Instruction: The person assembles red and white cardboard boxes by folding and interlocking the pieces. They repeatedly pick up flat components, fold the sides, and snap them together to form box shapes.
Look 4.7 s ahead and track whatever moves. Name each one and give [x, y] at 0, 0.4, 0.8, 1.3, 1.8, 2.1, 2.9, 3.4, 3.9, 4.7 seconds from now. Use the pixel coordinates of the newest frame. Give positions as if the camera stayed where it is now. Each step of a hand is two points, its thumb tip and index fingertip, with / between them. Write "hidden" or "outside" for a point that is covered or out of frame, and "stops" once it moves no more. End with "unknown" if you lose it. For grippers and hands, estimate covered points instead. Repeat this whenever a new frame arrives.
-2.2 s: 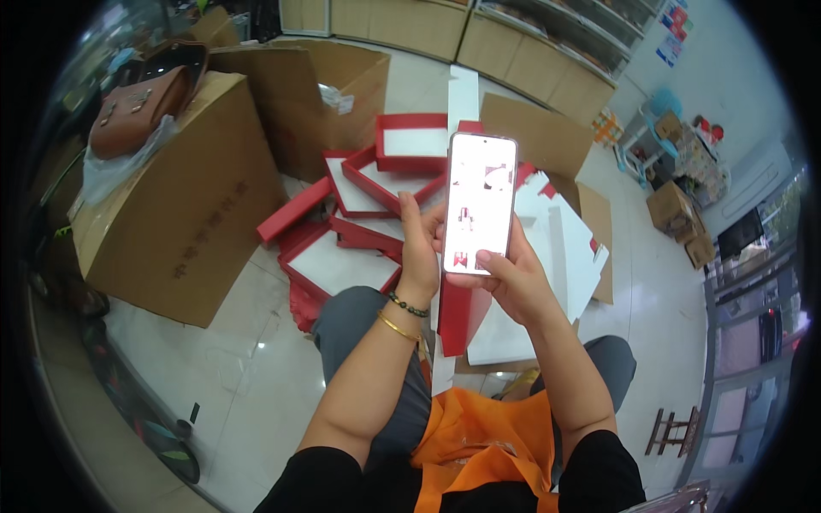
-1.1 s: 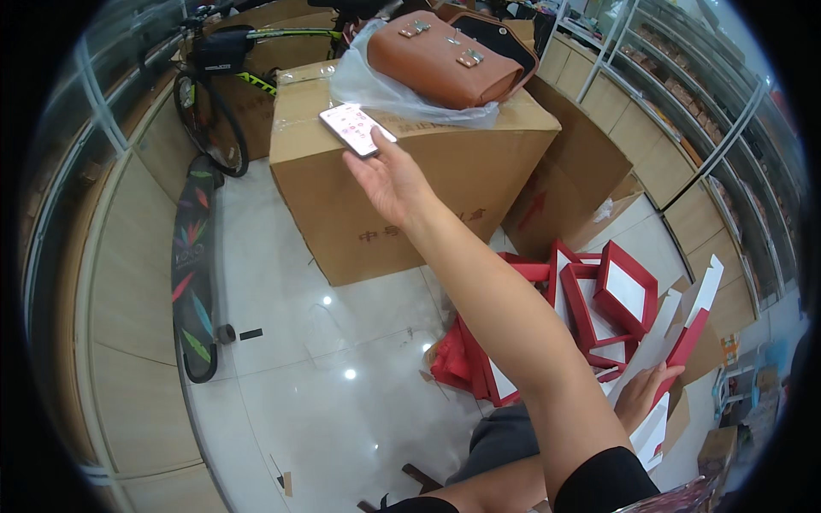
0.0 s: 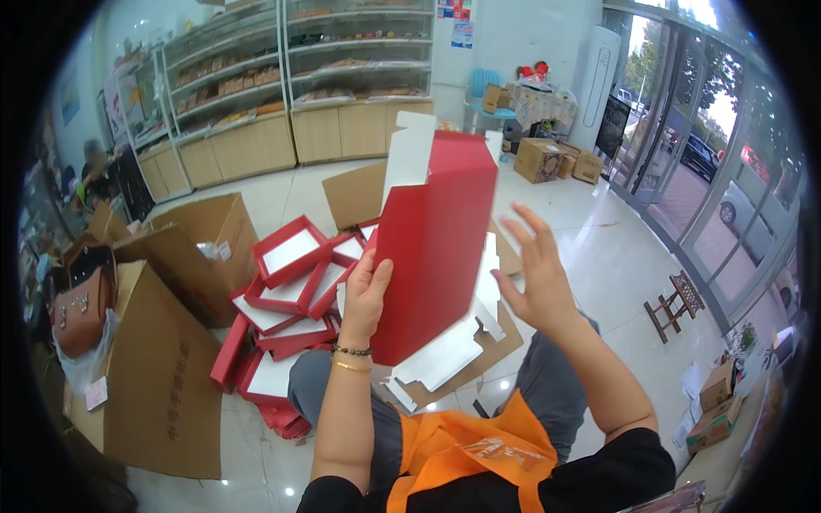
red and white cardboard box: [434, 250] [509, 245] [549, 227] [578, 235] [535, 220] [511, 221] [540, 212] [485, 288] [481, 273] [482, 338]
left hand: [387, 261]/[395, 244] [409, 259]/[416, 234] [466, 189]/[454, 167] [499, 210]/[458, 180] [496, 237]/[455, 188] [483, 225]/[439, 201] [399, 246]/[396, 205] [365, 317]/[374, 294] [362, 306]/[367, 282] [408, 434]/[434, 421]
right hand: [502, 271]/[509, 221] [601, 204]/[589, 181] [637, 222]/[610, 196] [657, 301]/[656, 256] [621, 229]/[593, 210] [602, 214]/[578, 195] [631, 234]/[614, 214] [547, 322]/[572, 279] [553, 276]/[552, 259] [546, 428]/[525, 419]

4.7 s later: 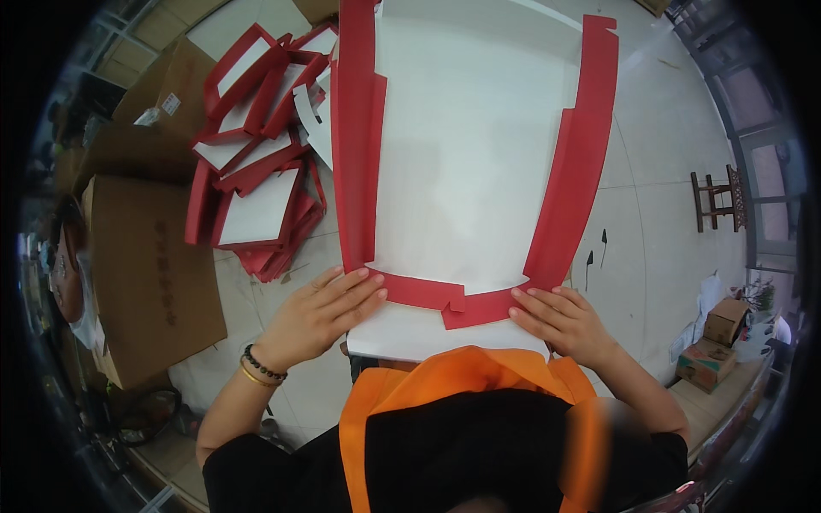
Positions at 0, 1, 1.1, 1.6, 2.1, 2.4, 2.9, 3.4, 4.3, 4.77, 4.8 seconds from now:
red and white cardboard box: [468, 167] [458, 183] [456, 185] [454, 178] [457, 180] [456, 176] [460, 165] [461, 165] [466, 142] stops
left hand: [349, 310]/[382, 294] [388, 269]/[419, 260] [386, 268]/[418, 258] [389, 265]/[420, 253] [394, 283]/[404, 244] [349, 273]/[351, 269] [359, 254]/[376, 261] [357, 247]/[398, 249] [397, 223]/[377, 196] [365, 216]/[338, 196] [362, 217]/[345, 197]
right hand: [540, 327]/[514, 309] [508, 283]/[492, 278] [509, 282]/[495, 276] [510, 272]/[493, 261] [530, 293]/[526, 278] [531, 293]/[527, 276] [534, 292]/[527, 269] [528, 280]/[508, 270] [533, 236]/[547, 211] [454, 290]/[440, 245] [447, 292]/[430, 245]

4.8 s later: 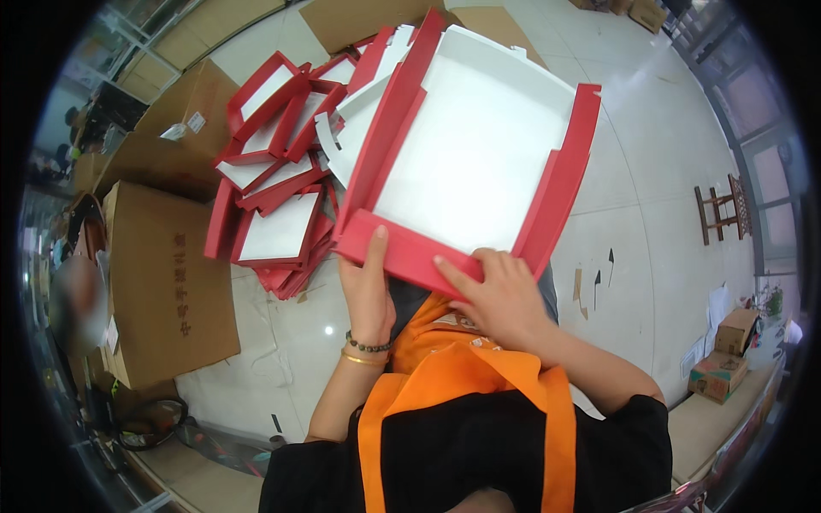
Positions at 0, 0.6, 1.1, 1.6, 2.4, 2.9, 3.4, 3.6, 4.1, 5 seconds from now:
red and white cardboard box: [471, 160] [461, 163] [481, 203] [484, 208] [487, 146] [411, 88] [427, 129] [436, 134] [432, 142] [439, 156]
left hand: [381, 231]/[365, 214] [342, 178]/[348, 172] [365, 140]/[364, 153] [384, 138]/[356, 144] [389, 127]/[319, 66] [305, 14]/outside [362, 32]/[354, 28] [369, 28]/[354, 40] [377, 31]/[354, 40] [369, 31]/[354, 50]
right hand: [458, 302]/[442, 258] [385, 278]/[363, 224] [424, 106]/[421, 94] [433, 110]/[426, 98] [454, 1]/outside unknown

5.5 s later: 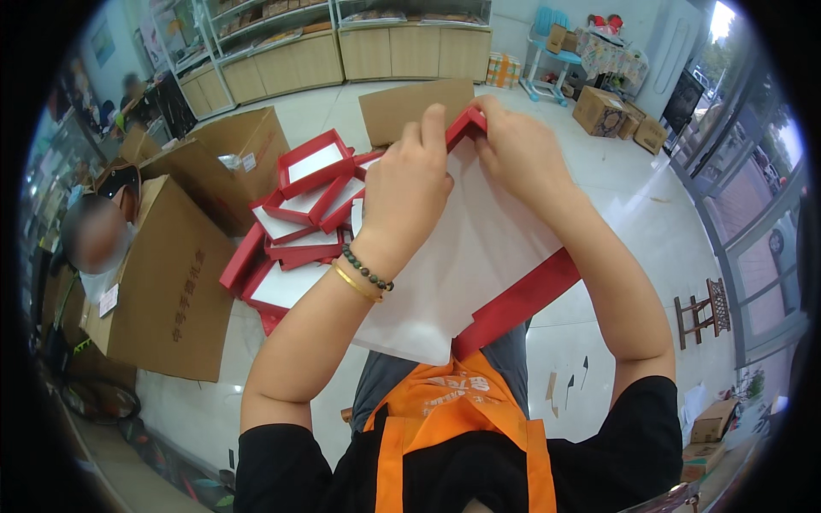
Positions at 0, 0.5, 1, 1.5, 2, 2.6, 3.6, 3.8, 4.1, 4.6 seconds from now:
red and white cardboard box: [459, 244] [454, 245] [422, 219] [442, 292] [475, 288] [508, 193] [498, 304] [467, 309] [463, 308] [461, 305]
left hand: [435, 162]/[433, 131] [446, 147]/[434, 130] [349, 198]/[353, 198] [382, 228]/[389, 242] [372, 280]/[393, 261] [384, 145]/[393, 152] [402, 324]/[415, 293] [382, 373]/[406, 364] [374, 368]/[410, 367] [407, 358]/[431, 349]
right hand: [481, 138]/[479, 113] [473, 144]/[472, 121] [494, 183]/[476, 156] [534, 323]/[511, 317] [569, 293]/[566, 293] [630, 199]/[625, 177] [595, 343]/[585, 314] [534, 392]/[523, 372] [521, 397]/[499, 382] [492, 382]/[482, 373]

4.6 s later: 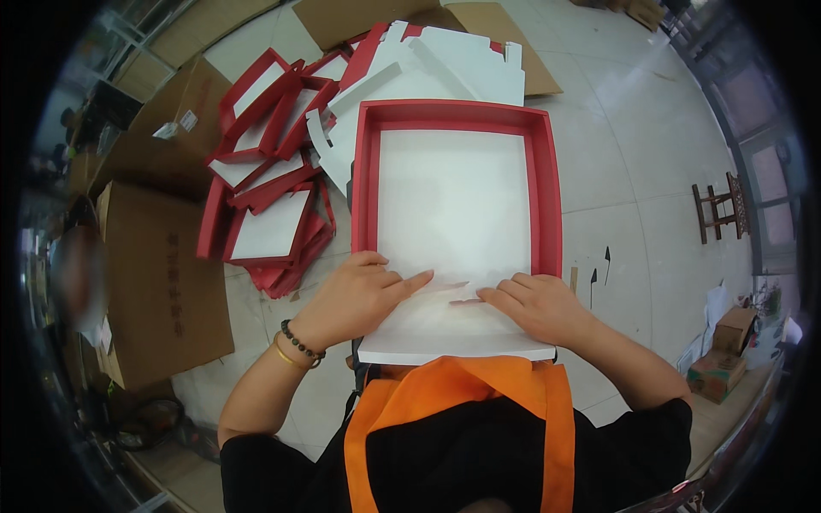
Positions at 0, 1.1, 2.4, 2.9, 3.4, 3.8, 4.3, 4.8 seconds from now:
red and white cardboard box: [454, 215] [449, 207] [451, 192] [451, 163] [454, 163] [468, 195] [464, 211] [468, 218]
left hand: [397, 297]/[424, 281] [410, 287]/[431, 275] [381, 284]/[391, 270] [390, 234]/[376, 230] [385, 219]/[357, 192] [358, 195]/[352, 169] [384, 121]/[370, 102] [393, 123]/[374, 103]
right hand: [507, 310]/[494, 300] [520, 292]/[498, 280] [532, 282]/[526, 270] [529, 232]/[548, 211] [496, 256]/[497, 238] [414, 300]/[400, 263] [430, 122]/[443, 100] [407, 114]/[417, 99]

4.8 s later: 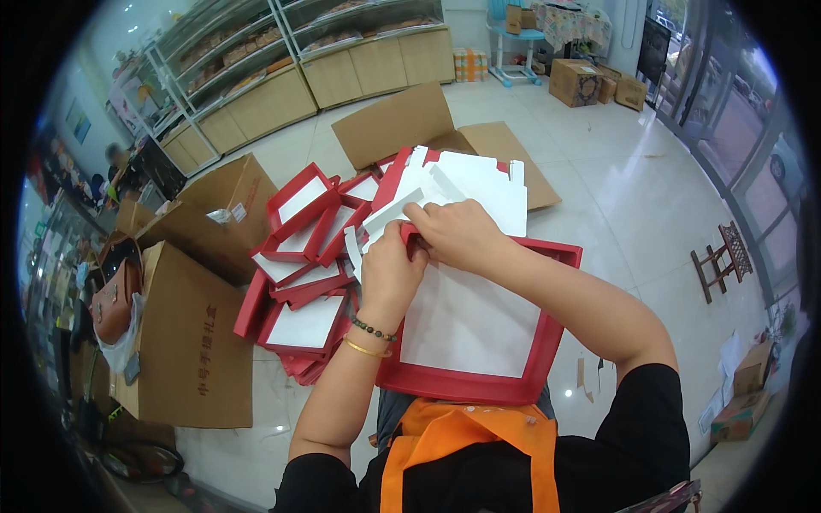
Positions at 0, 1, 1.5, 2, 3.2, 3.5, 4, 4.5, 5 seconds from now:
red and white cardboard box: [472, 314] [465, 302] [473, 304] [478, 308] [475, 312] [470, 313] [474, 311] [451, 316] [288, 292]
left hand: [417, 246]/[404, 230] [391, 229]/[392, 213] [428, 249]/[416, 235] [433, 272]/[412, 255] [422, 257]/[430, 240] [418, 264]/[430, 235] [423, 265]/[431, 232] [398, 316]/[391, 291] [276, 325]/[280, 324]
right hand: [427, 239]/[433, 228] [446, 235]/[437, 191] [457, 222]/[454, 213] [456, 229]/[465, 227] [448, 233]/[456, 219] [443, 233]/[453, 226] [440, 234]/[456, 226] [415, 247]/[429, 237] [419, 236]/[415, 199]

